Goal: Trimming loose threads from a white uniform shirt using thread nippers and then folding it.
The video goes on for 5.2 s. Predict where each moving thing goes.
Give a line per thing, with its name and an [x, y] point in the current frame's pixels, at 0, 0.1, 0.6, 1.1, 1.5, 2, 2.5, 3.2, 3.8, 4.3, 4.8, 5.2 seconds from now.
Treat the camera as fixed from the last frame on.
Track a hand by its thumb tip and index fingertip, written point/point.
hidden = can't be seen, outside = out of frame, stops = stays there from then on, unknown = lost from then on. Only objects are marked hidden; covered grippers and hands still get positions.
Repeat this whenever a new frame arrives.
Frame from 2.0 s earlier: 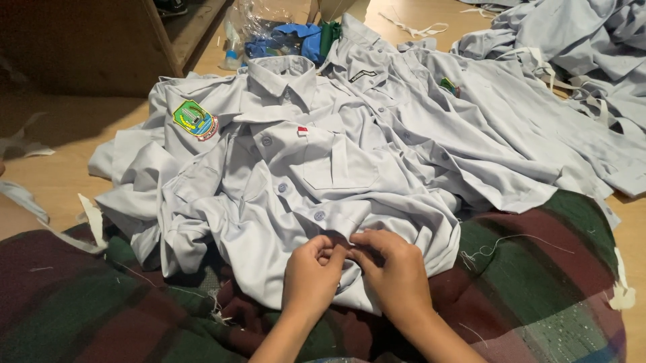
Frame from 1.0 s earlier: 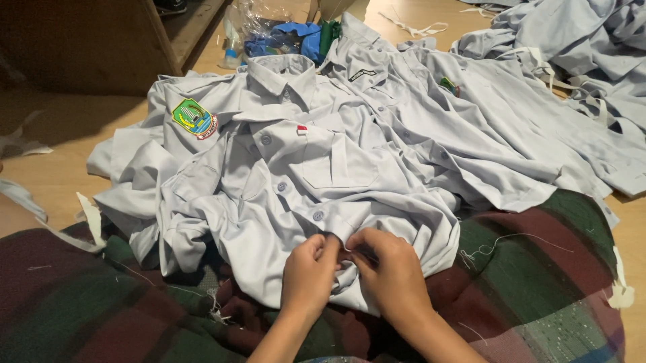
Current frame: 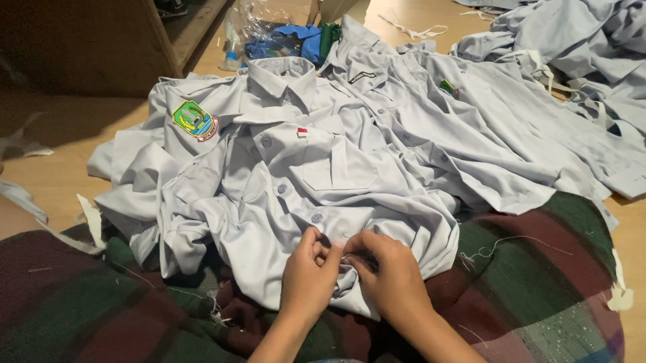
white uniform shirt with name tag and black emblem: [317, 209] [318, 208] [317, 207] [316, 207] [314, 206] [317, 207] [317, 207] [316, 207] [319, 210] [324, 210] [338, 204] [343, 202]
left hand: [338, 247]/[331, 245] [337, 249]/[333, 239] [350, 240]/[338, 265] [341, 247]/[339, 257] [328, 249]/[325, 252] [335, 271]/[353, 230] [340, 257]/[335, 246] [340, 253]/[343, 247] [322, 247]/[328, 232] [289, 209]/[289, 194] [335, 248]/[330, 205] [318, 249]/[343, 197]
right hand: [353, 266]/[354, 255] [353, 265]/[354, 250] [357, 260]/[358, 244] [356, 263]/[356, 241] [345, 271]/[346, 257] [354, 270]/[356, 261] [352, 255]/[352, 243] [352, 260]/[359, 254] [344, 252]/[356, 251] [354, 245]/[386, 244] [426, 225]/[475, 178] [377, 232]/[422, 198]

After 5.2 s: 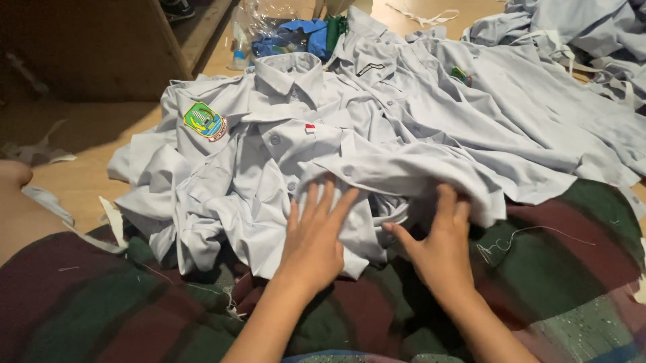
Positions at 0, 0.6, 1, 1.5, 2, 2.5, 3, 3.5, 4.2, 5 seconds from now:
white uniform shirt with name tag and black emblem: [353, 197] [347, 205] [373, 245] [374, 254] [375, 272] [365, 254] [365, 257] [364, 265] [357, 261] [340, 262]
left hand: [330, 244]/[353, 191] [378, 250]/[371, 251] [367, 221]/[361, 257] [364, 255]/[358, 257] [353, 220]/[355, 205] [334, 234]/[319, 207] [311, 211]/[279, 187] [337, 214]/[331, 199] [275, 224]/[220, 225] [198, 225]/[198, 205]
right hand: [389, 226]/[434, 190] [456, 196]/[453, 223] [400, 329]/[424, 340] [350, 185]/[349, 170] [354, 218]/[351, 204] [371, 203]/[373, 205] [384, 206]/[419, 152] [374, 247]/[396, 261] [398, 185]/[400, 201] [464, 184]/[440, 181]

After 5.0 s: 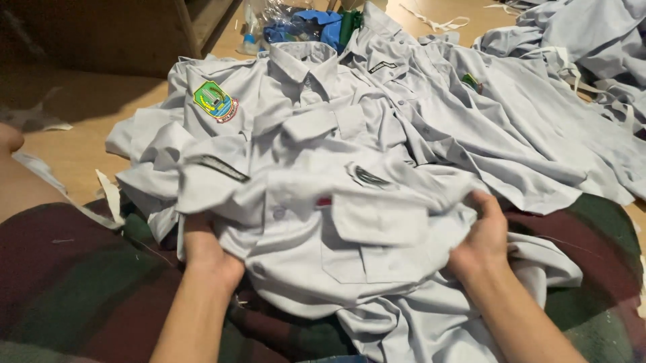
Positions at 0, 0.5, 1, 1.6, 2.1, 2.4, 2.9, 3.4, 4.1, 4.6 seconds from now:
white uniform shirt with name tag and black emblem: [343, 257] [348, 253] [349, 249] [351, 258] [349, 255] [345, 234] [329, 129] [307, 182] [306, 189] [306, 171]
left hand: [202, 208]/[203, 188] [225, 227]/[217, 260] [104, 196]/[121, 197] [193, 202]/[178, 172] [258, 215]/[265, 232] [248, 192]/[256, 193] [217, 50]/[217, 28] [166, 167]/[158, 160] [160, 180]/[142, 201] [209, 170]/[197, 156]
right hand: [472, 190]/[447, 186] [549, 192]/[486, 174] [418, 199]/[406, 209] [425, 190]/[409, 202] [437, 166]/[414, 180] [476, 158]/[446, 173] [518, 12]/[460, 21] [531, 115]/[473, 160] [462, 177]/[489, 188] [440, 174]/[412, 169]

